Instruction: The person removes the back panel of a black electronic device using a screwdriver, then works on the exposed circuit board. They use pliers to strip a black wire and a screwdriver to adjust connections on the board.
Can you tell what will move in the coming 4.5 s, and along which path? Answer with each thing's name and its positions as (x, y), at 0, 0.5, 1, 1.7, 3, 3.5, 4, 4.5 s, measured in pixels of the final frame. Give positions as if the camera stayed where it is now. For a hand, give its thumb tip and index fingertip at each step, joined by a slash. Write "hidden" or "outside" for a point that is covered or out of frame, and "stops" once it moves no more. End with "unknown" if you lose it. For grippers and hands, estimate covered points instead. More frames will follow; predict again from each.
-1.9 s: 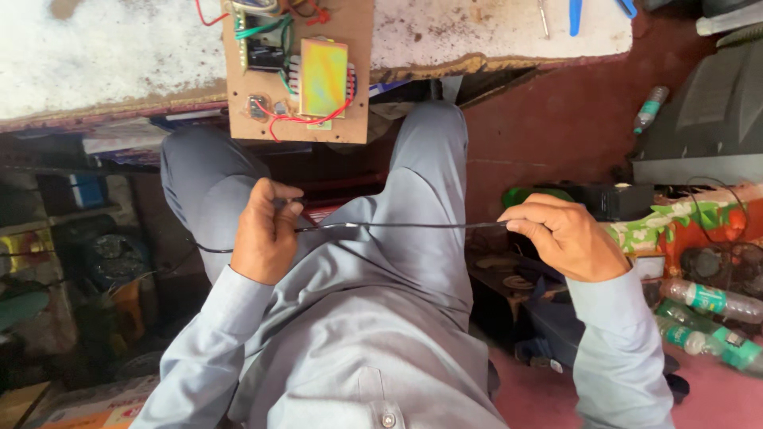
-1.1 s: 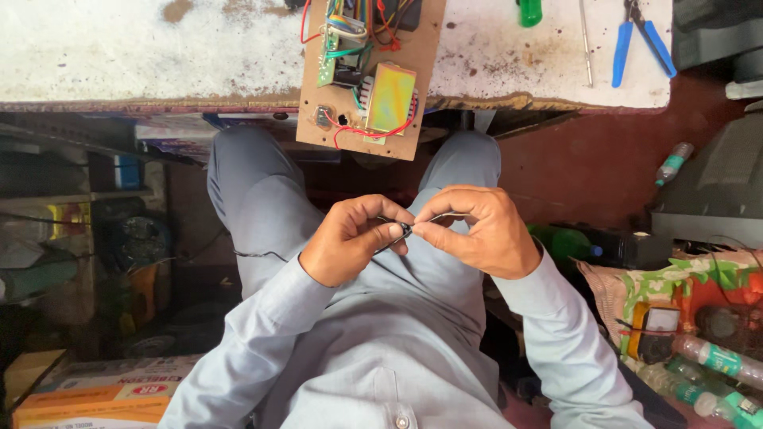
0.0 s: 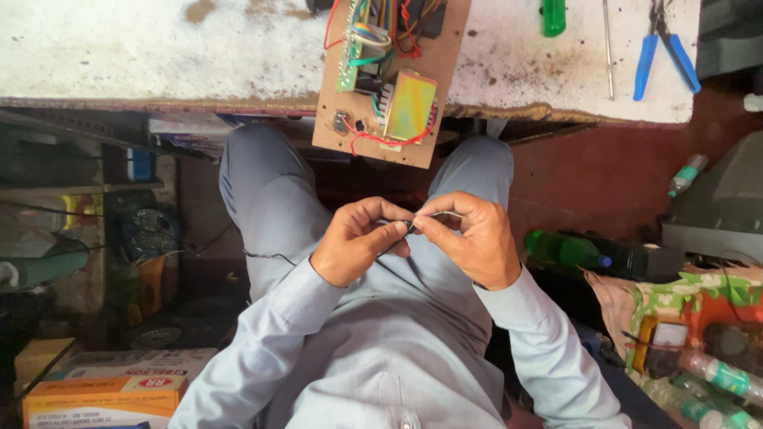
black wire with stripped ends: (408, 226) (394, 224) (386, 219) (390, 226) (365, 222) (352, 215) (333, 211) (328, 213)
left hand: (402, 227)/(409, 223) (389, 221)/(397, 216) (375, 216)/(383, 214) (381, 228)/(391, 225) (367, 233)/(381, 228) (356, 222)/(367, 226) (330, 207)/(341, 202) (327, 211)/(335, 201)
right hand: (422, 222)/(423, 215) (409, 220)/(408, 210) (401, 211)/(400, 205) (400, 212)/(402, 206) (369, 202)/(372, 186) (362, 210)/(359, 195) (362, 218)/(362, 203) (338, 230)/(336, 210)

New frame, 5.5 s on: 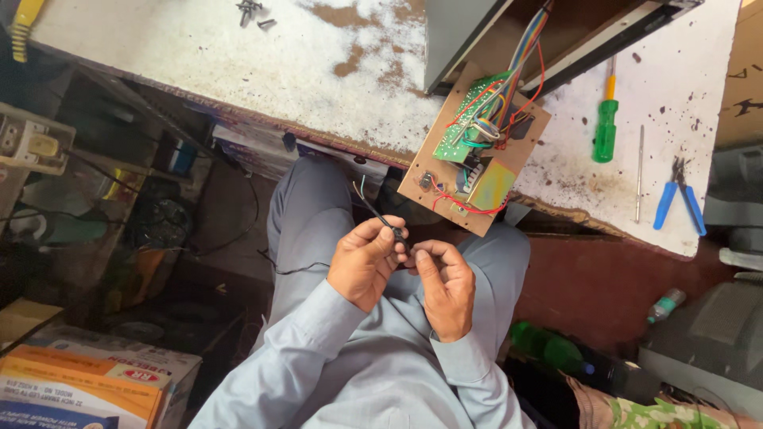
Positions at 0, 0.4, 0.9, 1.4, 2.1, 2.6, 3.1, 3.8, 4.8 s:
black wire with stripped ends: (396, 234) (397, 231) (406, 224) (409, 224) (385, 224) (411, 223) (418, 233) (418, 250) (418, 273)
left hand: (388, 228)/(398, 222) (385, 226)/(396, 220) (398, 221)/(407, 214) (401, 223)/(410, 214) (380, 228)/(397, 219) (397, 225)/(418, 220) (411, 238)/(416, 211) (413, 249)/(413, 250) (412, 259)/(420, 266)
right hand: (421, 253)/(415, 247) (420, 254)/(418, 244) (414, 257)/(419, 236) (415, 257)/(422, 238) (418, 264)/(418, 247) (420, 251)/(433, 223) (434, 240)/(434, 228) (430, 248)/(429, 246) (435, 263)/(433, 266)

